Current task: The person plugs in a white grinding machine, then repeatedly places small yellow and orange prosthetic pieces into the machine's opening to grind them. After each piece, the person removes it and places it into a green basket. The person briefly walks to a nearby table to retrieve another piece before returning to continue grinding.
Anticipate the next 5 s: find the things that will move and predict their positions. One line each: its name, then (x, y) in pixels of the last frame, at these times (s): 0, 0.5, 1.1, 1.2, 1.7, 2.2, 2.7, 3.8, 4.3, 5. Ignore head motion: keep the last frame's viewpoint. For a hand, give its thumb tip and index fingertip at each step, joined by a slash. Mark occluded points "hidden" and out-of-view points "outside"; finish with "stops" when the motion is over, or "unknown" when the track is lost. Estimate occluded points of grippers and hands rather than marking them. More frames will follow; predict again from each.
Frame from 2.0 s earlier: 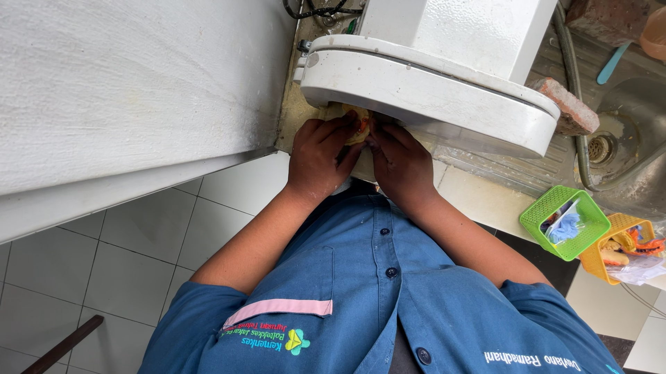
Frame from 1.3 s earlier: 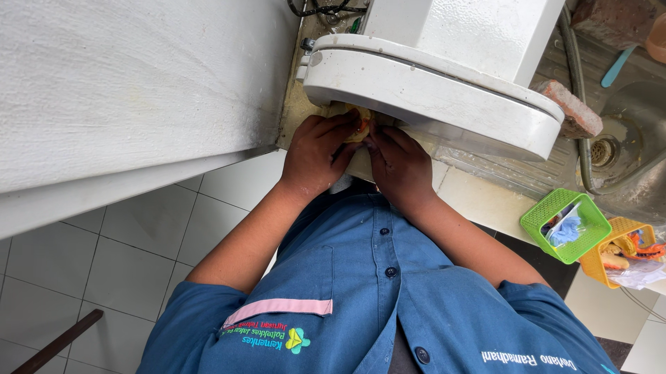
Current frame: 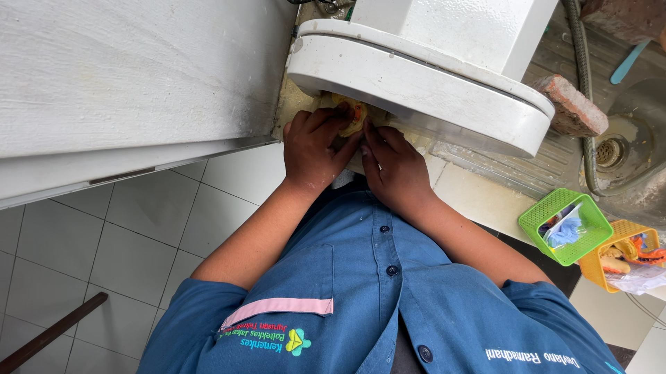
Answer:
yellow dental cast with orange wax: (349, 115) (350, 114) (351, 115) (351, 115) (351, 113) (353, 112) (354, 110) (357, 107) stops
left hand: (360, 133)/(348, 121) (347, 142)/(350, 119) (354, 138)/(353, 119) (355, 138)/(352, 119) (361, 136)/(348, 119) (366, 137)/(350, 116) (342, 110)/(331, 94) (346, 111)/(336, 106) stops
right hand: (365, 151)/(364, 120) (362, 152)/(363, 120) (358, 147)/(364, 116) (359, 146)/(365, 115) (366, 145)/(367, 118) (366, 152)/(369, 125) (358, 139)/(366, 125) (362, 130)/(370, 118) (371, 131)/(373, 113) (380, 131)/(372, 119)

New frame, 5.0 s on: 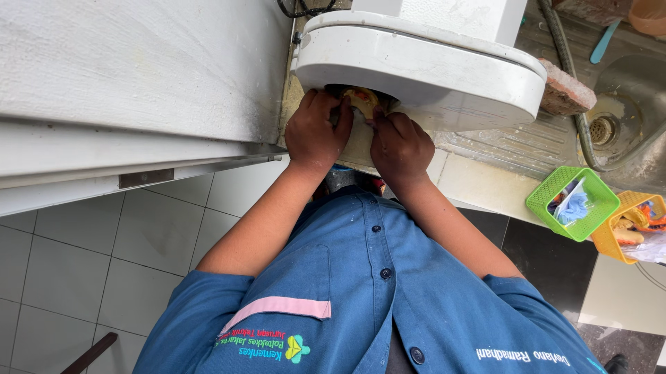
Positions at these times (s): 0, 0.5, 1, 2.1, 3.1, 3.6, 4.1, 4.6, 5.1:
yellow dental cast with orange wax: (362, 101) (361, 100) (360, 100) (360, 97) (366, 95) (372, 91) (373, 94) (373, 96) (374, 100)
left hand: (348, 102)/(337, 105) (347, 104)/(336, 109) (346, 105)/(336, 111) (344, 98)/(334, 103) (351, 103)/(351, 86) (361, 117)/(356, 91) (364, 119)/(357, 90) (364, 121)/(357, 92) (365, 127)/(357, 97)
right hand: (382, 122)/(375, 111) (382, 119)/(376, 107) (382, 117)/(376, 103) (374, 118)/(372, 107) (385, 113)/(382, 111) (394, 112)/(389, 108) (396, 110)/(392, 104) (387, 125)/(390, 97) (383, 144)/(383, 101)

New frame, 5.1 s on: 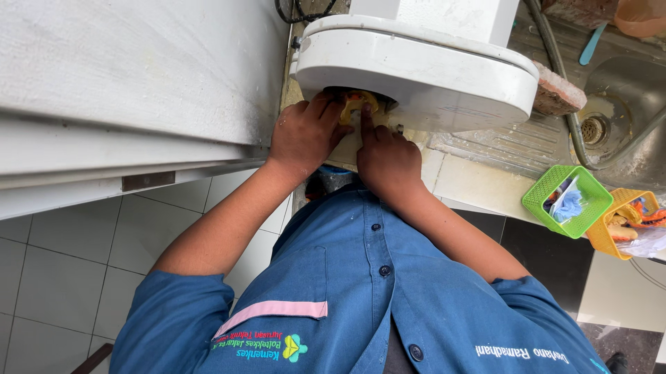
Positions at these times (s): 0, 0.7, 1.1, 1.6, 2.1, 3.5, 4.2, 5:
yellow dental cast with orange wax: (357, 105) (355, 113) (342, 105) (314, 86) (296, 75) (281, 55) (293, 71) (290, 81)
left hand: (349, 132)/(340, 102) (341, 117)/(332, 110) (336, 107)/(318, 104) (302, 91)/(289, 91) (284, 83)/(270, 85) (265, 59)/(258, 59) (274, 66)/(272, 63) (274, 87)/(265, 90)
right hand: (368, 148)/(367, 106) (356, 155)/(357, 116) (347, 149)/(347, 110) (328, 129)/(321, 94) (314, 119)/(321, 114) (307, 97)/(291, 58) (313, 119)/(298, 78) (299, 117)/(295, 84)

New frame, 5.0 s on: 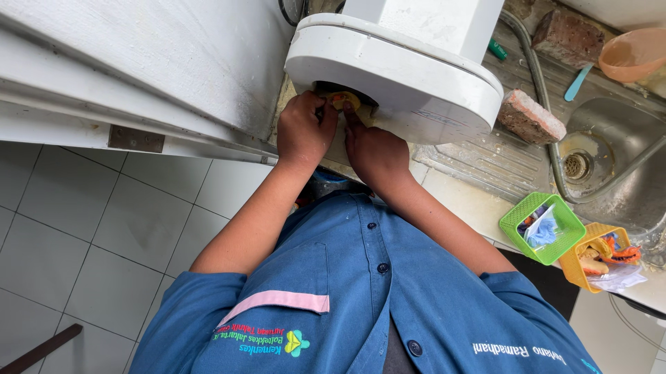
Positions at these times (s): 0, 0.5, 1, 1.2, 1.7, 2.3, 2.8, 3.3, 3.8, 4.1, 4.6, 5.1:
yellow dental cast with orange wax: (344, 101) (346, 101) (344, 99) (343, 98) (334, 99) (336, 105) (347, 117) (351, 122) (347, 120) stops
left hand: (330, 105)/(321, 106) (333, 109)/(324, 111) (332, 109)/(325, 113) (331, 108)/(324, 112) (323, 105)/(319, 110) (328, 125)/(324, 92) (343, 139)/(338, 110) (351, 146)/(339, 121) (354, 146)/(333, 126) (359, 145)/(337, 126) (349, 144)/(334, 128) (344, 139)/(334, 125)
right hand: (347, 133)/(347, 104) (353, 132)/(350, 105) (353, 129)/(348, 102) (353, 126)/(345, 101) (343, 123)/(335, 96) (336, 136)/(336, 112) (354, 144)/(346, 127) (364, 147)/(353, 134) (369, 145)/(355, 132) (371, 146)/(361, 132) (371, 144)/(360, 131) (366, 144)/(355, 131)

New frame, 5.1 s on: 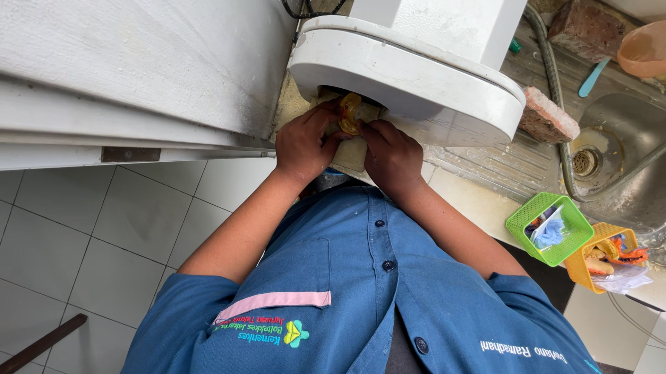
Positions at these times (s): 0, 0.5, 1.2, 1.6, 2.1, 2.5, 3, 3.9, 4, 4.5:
yellow dental cast with orange wax: (349, 113) (351, 109) (346, 108) (344, 108) (341, 106) (341, 104) (346, 104) (360, 111) (361, 110) (371, 112)
left hand: (348, 132)/(338, 118) (337, 126)/(345, 97) (341, 131)/(332, 114) (351, 131)/(331, 102) (352, 129)/(329, 110) (353, 123)/(327, 106) (359, 121)/(327, 101) (355, 136)/(345, 119) (356, 135)/(347, 117) (365, 125)/(348, 107)
right hand: (371, 137)/(360, 124) (355, 137)/(350, 124) (362, 134)/(351, 121) (370, 131)/(356, 119) (369, 127)/(359, 111) (368, 122)/(359, 108) (364, 130)/(364, 117) (371, 126)/(375, 118) (371, 125)/(377, 119) (388, 131)/(398, 132)

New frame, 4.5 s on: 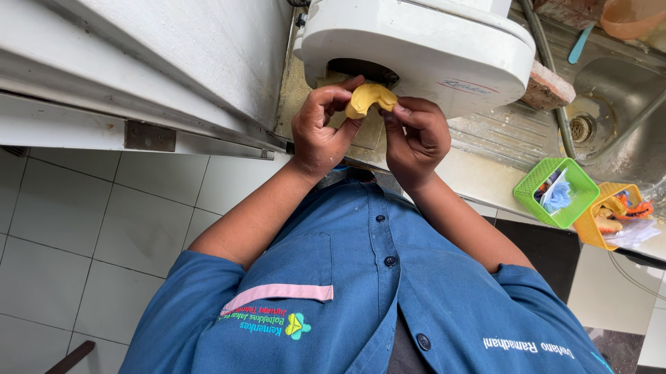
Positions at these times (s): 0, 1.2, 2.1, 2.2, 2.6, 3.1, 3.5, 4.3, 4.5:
yellow dental cast with orange wax: (370, 98) (363, 77) (364, 98) (364, 118) (428, 149) (544, 200) (561, 194) hidden hidden
left hand: (366, 111)/(347, 95) (349, 78)/(345, 79) (352, 111)/(336, 102) (353, 129)/(333, 118) (412, 162)/(397, 152) (543, 214)/(524, 199) (532, 192)/(525, 176) (287, 226)/(284, 219) (272, 242)/(271, 234)
right hand: (388, 115)/(398, 114) (368, 90)/(368, 101) (376, 108)/(376, 111) (378, 125)/(379, 121) (437, 155)/(441, 152) (544, 202)/(554, 187) (563, 188)/(576, 176) (534, 174)/(544, 162) (512, 166)/(523, 161)

